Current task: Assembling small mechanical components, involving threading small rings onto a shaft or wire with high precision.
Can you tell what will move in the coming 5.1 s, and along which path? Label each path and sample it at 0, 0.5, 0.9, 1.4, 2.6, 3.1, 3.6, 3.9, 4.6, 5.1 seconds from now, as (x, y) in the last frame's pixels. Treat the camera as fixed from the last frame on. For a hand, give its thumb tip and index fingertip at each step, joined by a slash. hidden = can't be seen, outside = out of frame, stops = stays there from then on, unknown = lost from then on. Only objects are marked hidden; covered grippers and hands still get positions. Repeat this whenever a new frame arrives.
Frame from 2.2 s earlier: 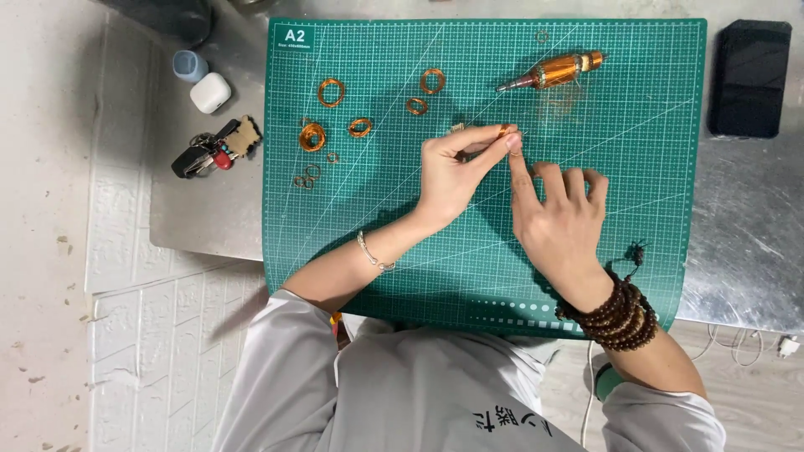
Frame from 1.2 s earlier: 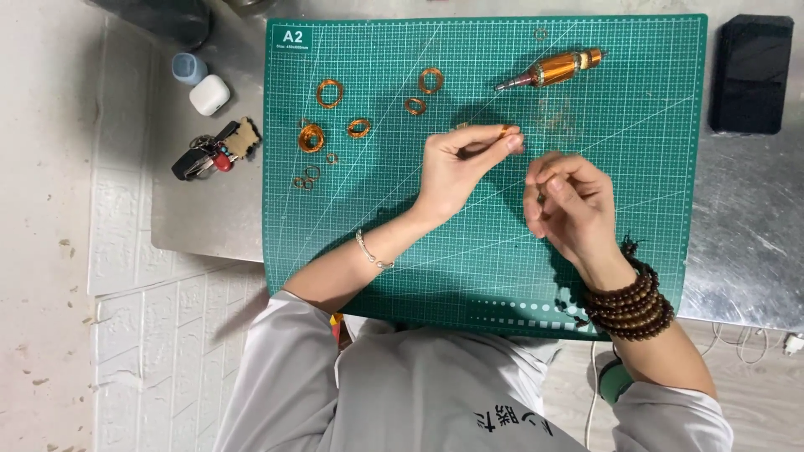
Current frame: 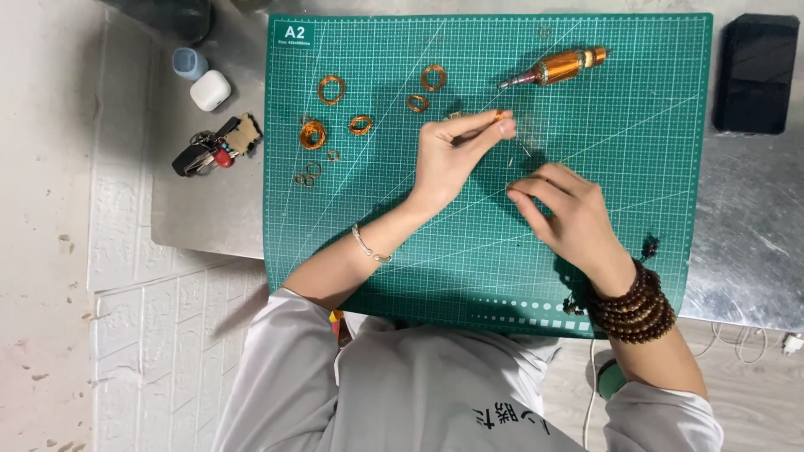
thin copper wire coil with loose tangled end: (499, 116) (485, 99) (518, 132) (542, 151) (536, 153) (536, 163) (536, 165) (531, 159) (531, 173) (521, 122)
left hand: (508, 127)/(512, 112) (491, 110)/(498, 93) (518, 146)/(528, 129) (536, 171)/(548, 151) (529, 165)/(550, 154) (530, 163)/(546, 183) (535, 173)/(549, 178) (525, 164)/(541, 174) (527, 174)/(538, 184) (521, 147)/(536, 119)
right hand: (507, 190)/(505, 196) (484, 216)/(500, 220) (542, 163)/(527, 156) (528, 178)/(523, 182) (538, 186)/(525, 176) (537, 187)/(538, 200) (523, 192)/(524, 206) (535, 174)/(532, 193) (575, 161)/(565, 172) (535, 183)/(529, 187)

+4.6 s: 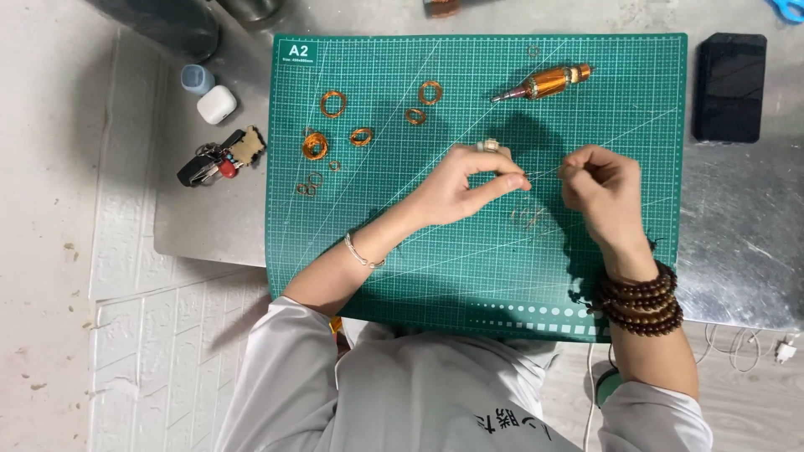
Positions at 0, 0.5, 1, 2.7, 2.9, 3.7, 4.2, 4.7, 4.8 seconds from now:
thin copper wire coil with loose tangled end: (524, 180) (514, 133) (515, 164) (672, 138) (637, 140) (504, 151) (501, 119) (514, 156) (511, 151)
left hand: (521, 179)/(531, 189) (515, 156)/(527, 130) (513, 177)/(528, 179) (379, 81)/(357, 107) (393, 83)/(401, 92) (500, 163)/(521, 155) (494, 142)/(509, 118) (508, 165)/(525, 155) (505, 162)/(521, 149)
right hand: (564, 170)/(555, 180) (528, 189)/(522, 193) (528, 180)/(527, 181) (709, 146)/(705, 145) unknown

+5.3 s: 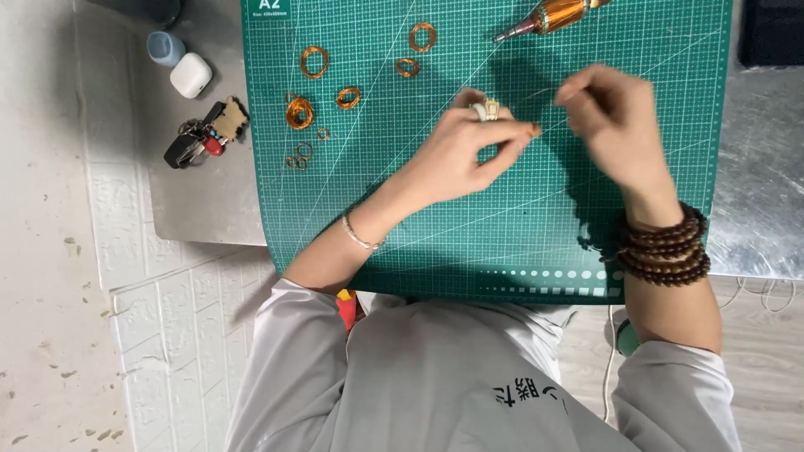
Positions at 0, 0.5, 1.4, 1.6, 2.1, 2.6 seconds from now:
thin copper wire coil with loose tangled end: (534, 129) (518, 115) (521, 122) (514, 123) (499, 78) (463, 64)
left hand: (527, 141)/(534, 143) (512, 125)/(533, 120) (515, 130)/(524, 134) (507, 125)/(506, 125) (509, 109)/(509, 77) (475, 89)/(472, 59)
right hand: (560, 93)/(555, 111) (516, 134)/(507, 144) (524, 118)/(529, 116) (527, 121)/(531, 124) (526, 136)/(531, 140) (572, 116)/(575, 122)

